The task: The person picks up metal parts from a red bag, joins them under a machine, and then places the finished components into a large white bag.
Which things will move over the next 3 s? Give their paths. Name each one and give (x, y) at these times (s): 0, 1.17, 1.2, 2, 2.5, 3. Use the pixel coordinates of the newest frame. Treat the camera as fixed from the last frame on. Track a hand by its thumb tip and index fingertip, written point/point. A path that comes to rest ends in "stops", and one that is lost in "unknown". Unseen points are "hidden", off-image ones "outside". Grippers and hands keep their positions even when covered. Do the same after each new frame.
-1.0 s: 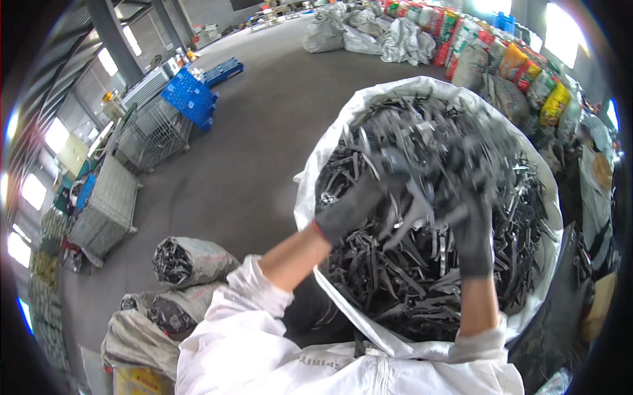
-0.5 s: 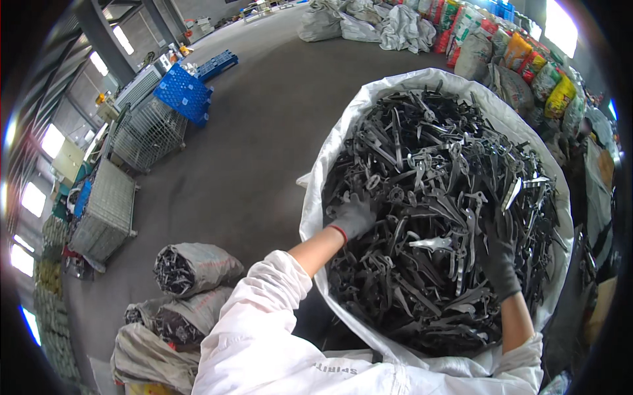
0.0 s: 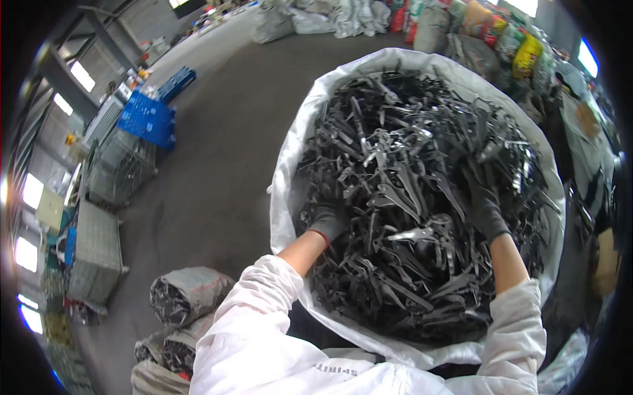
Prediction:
left hand: (363, 217)/(361, 192) (478, 208)/(493, 194) (472, 208)/(488, 195) (341, 263)/(322, 234) (495, 200)/(490, 189) (483, 203)/(479, 191)
right hand: (472, 199)/(476, 175) outside outside (554, 295)/(560, 285) (562, 188)/(561, 194) (564, 177)/(567, 169)

